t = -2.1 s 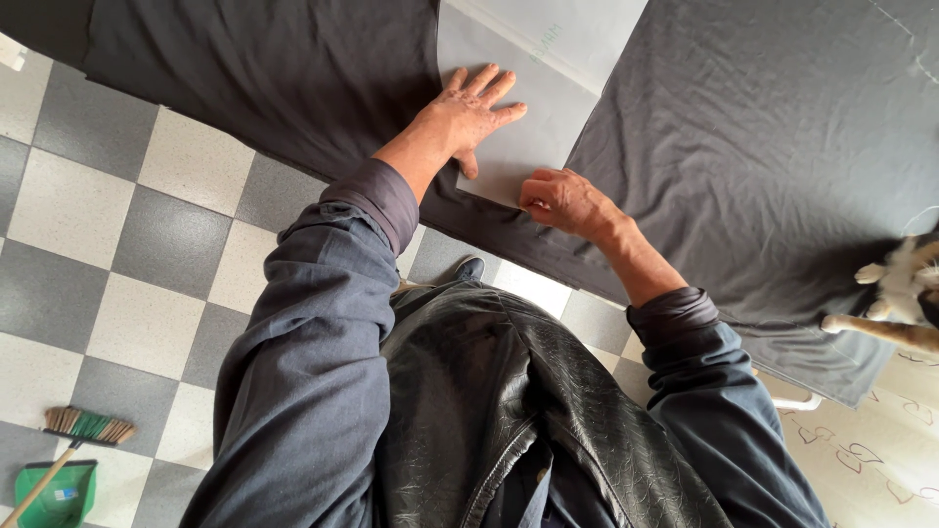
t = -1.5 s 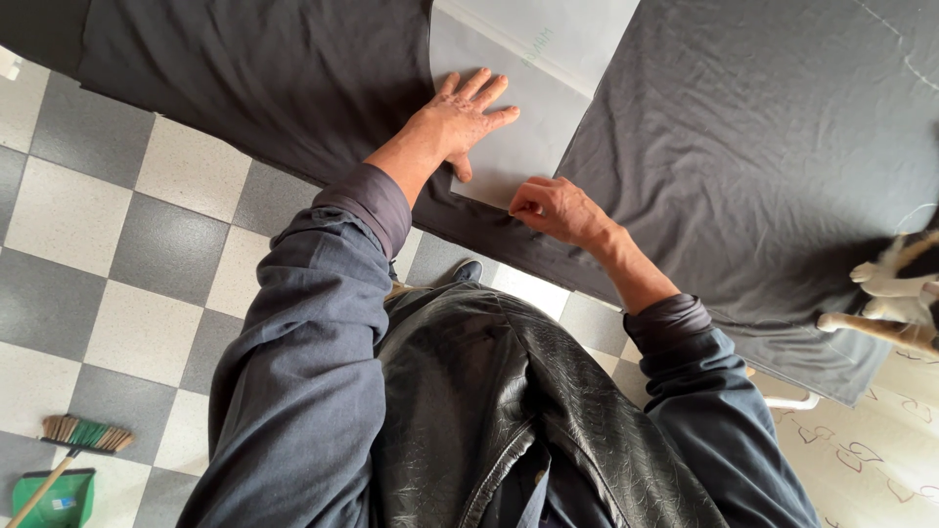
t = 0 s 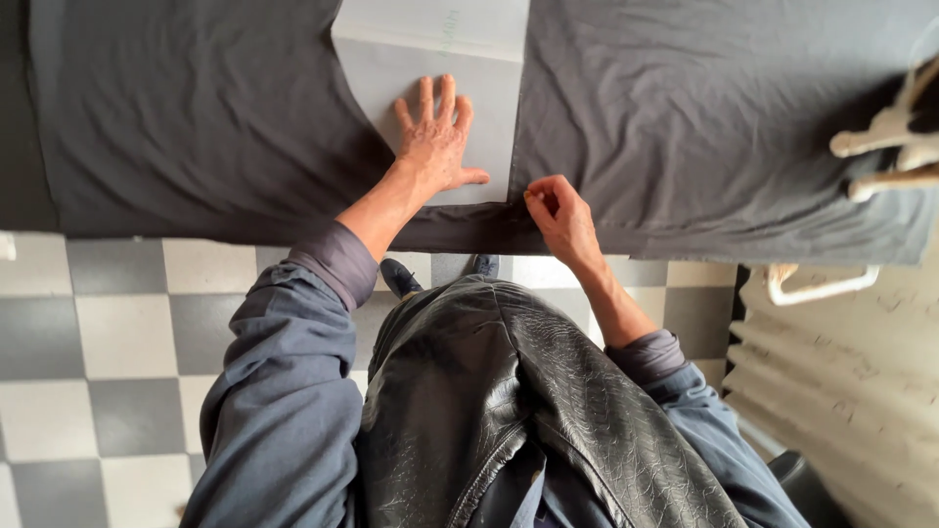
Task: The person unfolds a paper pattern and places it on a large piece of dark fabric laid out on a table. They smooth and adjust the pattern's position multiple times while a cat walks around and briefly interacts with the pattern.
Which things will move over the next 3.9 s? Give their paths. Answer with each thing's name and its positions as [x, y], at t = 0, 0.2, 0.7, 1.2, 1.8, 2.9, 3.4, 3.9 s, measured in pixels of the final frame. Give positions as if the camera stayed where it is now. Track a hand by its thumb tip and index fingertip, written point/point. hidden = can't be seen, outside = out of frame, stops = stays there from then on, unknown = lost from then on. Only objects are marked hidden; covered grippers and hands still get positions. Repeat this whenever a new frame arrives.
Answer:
grey paper sleeve pattern: [437, 70] [435, 64] [433, 56] [434, 52] [431, 59] [431, 49] [434, 41] [441, 43]
small orange tailor's chalk: [533, 195] [516, 194] [506, 195] [510, 180] [507, 197] [519, 92] [521, 56] [526, 35]
left hand: [487, 183]/[461, 98] [485, 180]/[506, 122] [499, 192]/[504, 121] stops
right hand: [529, 198]/[531, 195] [515, 196]/[512, 185] [505, 204]/[509, 200] [507, 187]/[515, 180] [504, 204]/[511, 196] [519, 98]/[522, 90] [521, 62]/[527, 55] [527, 42]/[532, 36]

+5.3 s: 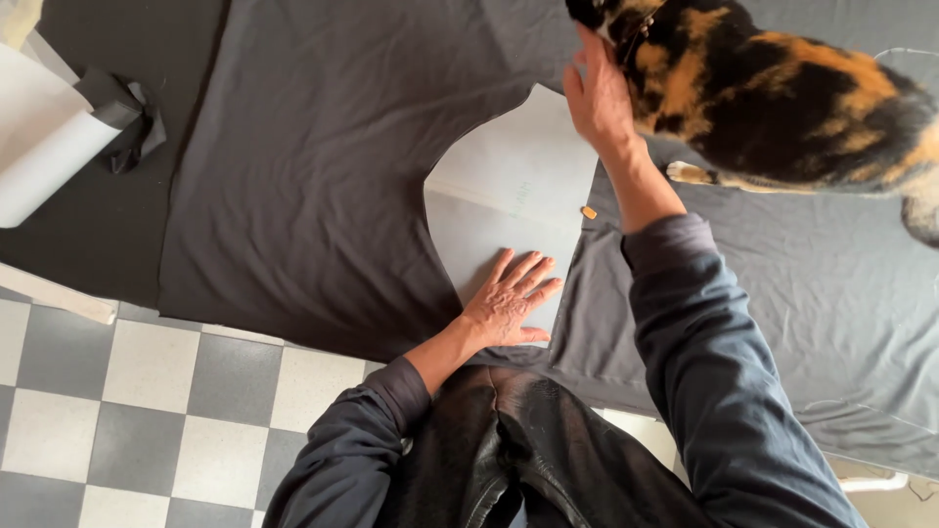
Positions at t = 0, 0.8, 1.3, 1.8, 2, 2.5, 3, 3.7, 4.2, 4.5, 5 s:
grey paper sleeve pattern: [511, 210] [512, 216] [516, 225] [544, 202] [550, 176] [543, 142] [550, 120] [553, 125] [545, 102] [538, 53] outside
left hand: [548, 337]/[560, 280] [529, 285]/[531, 274] [453, 186]/[427, 172] [472, 181]/[438, 156] [466, 163]/[443, 129] [475, 146]/[437, 135] [479, 129]/[461, 108] [484, 140]/[471, 119] [475, 75]/[482, 67] [450, 33]/[459, 10] outside
right hand: [572, 66]/[579, 24] [580, 219]/[590, 212] [573, 187]/[576, 168] [603, 160]/[603, 146] [632, 120]/[628, 124] [648, 64]/[663, 89] [592, 187]/[574, 176] [686, 39]/[696, 19] [516, 260]/[508, 255] [515, 243]/[505, 241] [518, 206]/[504, 211]

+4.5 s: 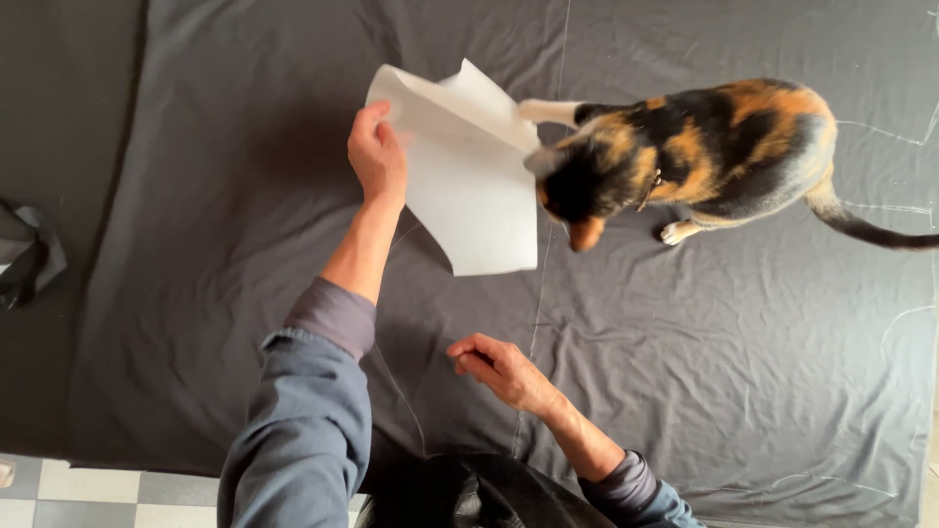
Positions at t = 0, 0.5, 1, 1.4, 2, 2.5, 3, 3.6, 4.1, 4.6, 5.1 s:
grey paper sleeve pattern: [469, 164] [492, 76] [493, 107] [505, 11] [505, 11] [505, 11] [519, 17] [506, 25] [502, 13] [503, 10] [497, 21]
left hand: [380, 128]/[387, 105] [407, 52]/[423, 15] [438, 36]/outside [310, 124]/[299, 119] [519, 224]/[523, 215] [478, 158]/[473, 132] [434, 31]/[420, 9] [409, 42]/[412, 44] [398, 44]/[399, 45] [400, 48]/[402, 49] [404, 37]/[405, 40]
right hand: [462, 359]/[452, 354] [461, 324]/[448, 324] [512, 207]/[507, 193] [513, 208]/[510, 197] [561, 222]/[557, 213] [522, 229]/[521, 219] [515, 199]/[522, 178] [522, 198]/[526, 182] [524, 175]/[531, 156] stops

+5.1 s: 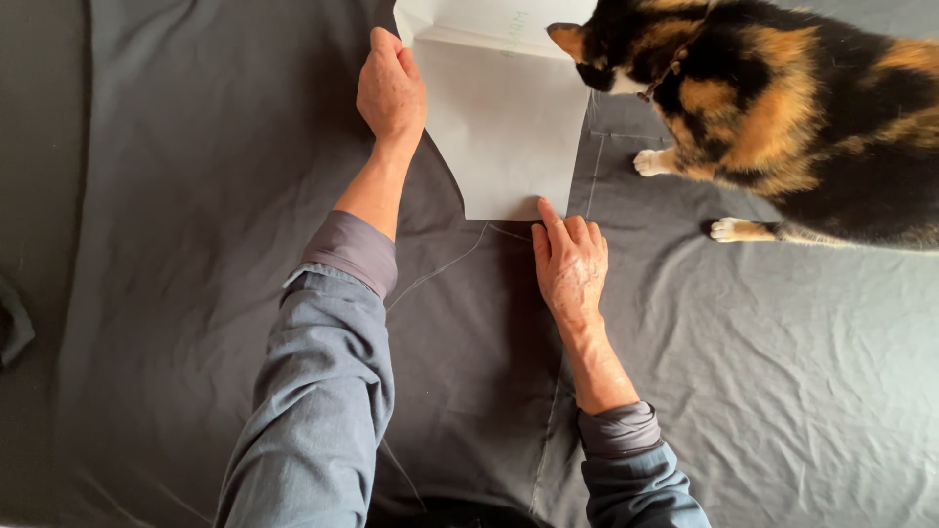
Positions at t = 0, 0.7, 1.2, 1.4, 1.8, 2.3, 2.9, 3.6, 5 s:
grey paper sleeve pattern: [502, 76] [522, 65] [520, 55] [522, 57] [524, 68] [515, 64] [514, 62] [506, 75] [505, 65]
left hand: [397, 55]/[398, 59] [428, 70]/[438, 19] [545, 115]/[539, 60] [537, 111]/[529, 55] [516, 99]/[498, 44] [521, 99]/[524, 67] [526, 114]/[521, 58] [530, 106]/[517, 58] [539, 115]/[544, 49]

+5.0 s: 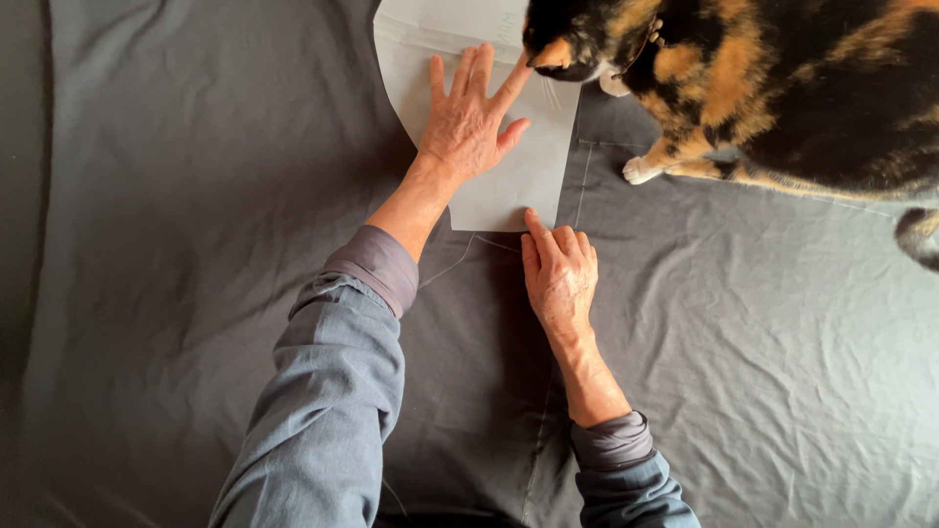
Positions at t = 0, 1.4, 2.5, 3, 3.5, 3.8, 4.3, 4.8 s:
grey paper sleeve pattern: [484, 81] [487, 59] [493, 57] [488, 64] [484, 98] [493, 91] [498, 87] [492, 70]
left hand: [524, 123]/[527, 57] [518, 133]/[519, 73] [517, 136]/[508, 74] [521, 147]/[512, 73] [521, 149]/[510, 74] [522, 147]/[510, 73] [479, 148]/[486, 81] [423, 145]/[440, 75]
right hand: [529, 235]/[531, 214] [529, 234]/[530, 212] [530, 237]/[529, 214] [531, 237]/[530, 213] [555, 241]/[547, 216] [493, 204]/[493, 176] [493, 180]/[488, 177] [435, 179]/[437, 170]

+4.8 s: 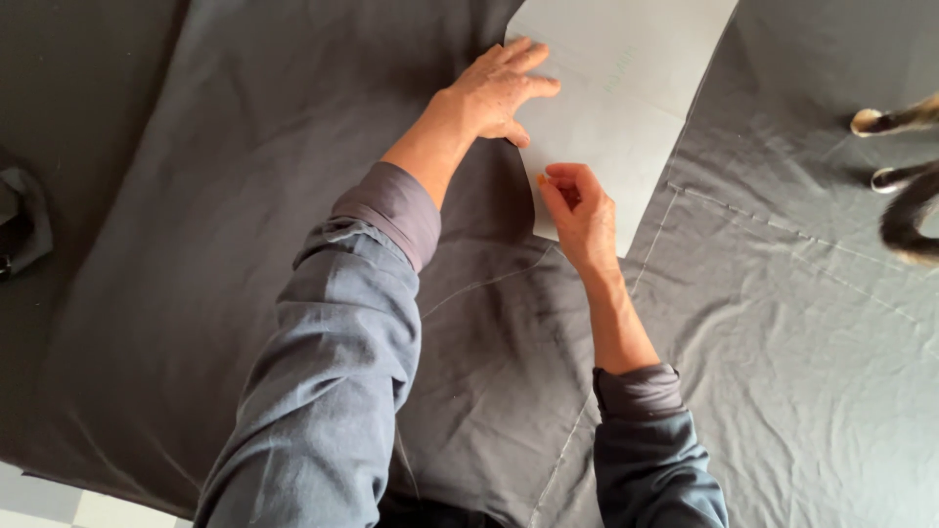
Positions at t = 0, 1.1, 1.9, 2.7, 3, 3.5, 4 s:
grey paper sleeve pattern: [609, 95] [608, 97] [606, 104] [602, 116] stops
small orange tailor's chalk: [543, 177] [523, 154] [536, 206] [535, 236] [555, 218] [533, 232] [563, 239]
left hand: [521, 147]/[556, 87] [526, 148]/[555, 84] [521, 148]/[555, 87] [536, 166]/[552, 90] [540, 185]/[553, 81] stops
right hand: [545, 183]/[546, 175] [534, 164]/[526, 162] [549, 211]/[539, 210] [550, 240]/[537, 239] [558, 222]/[558, 219] [544, 229]/[534, 232] [583, 237]/[564, 241]

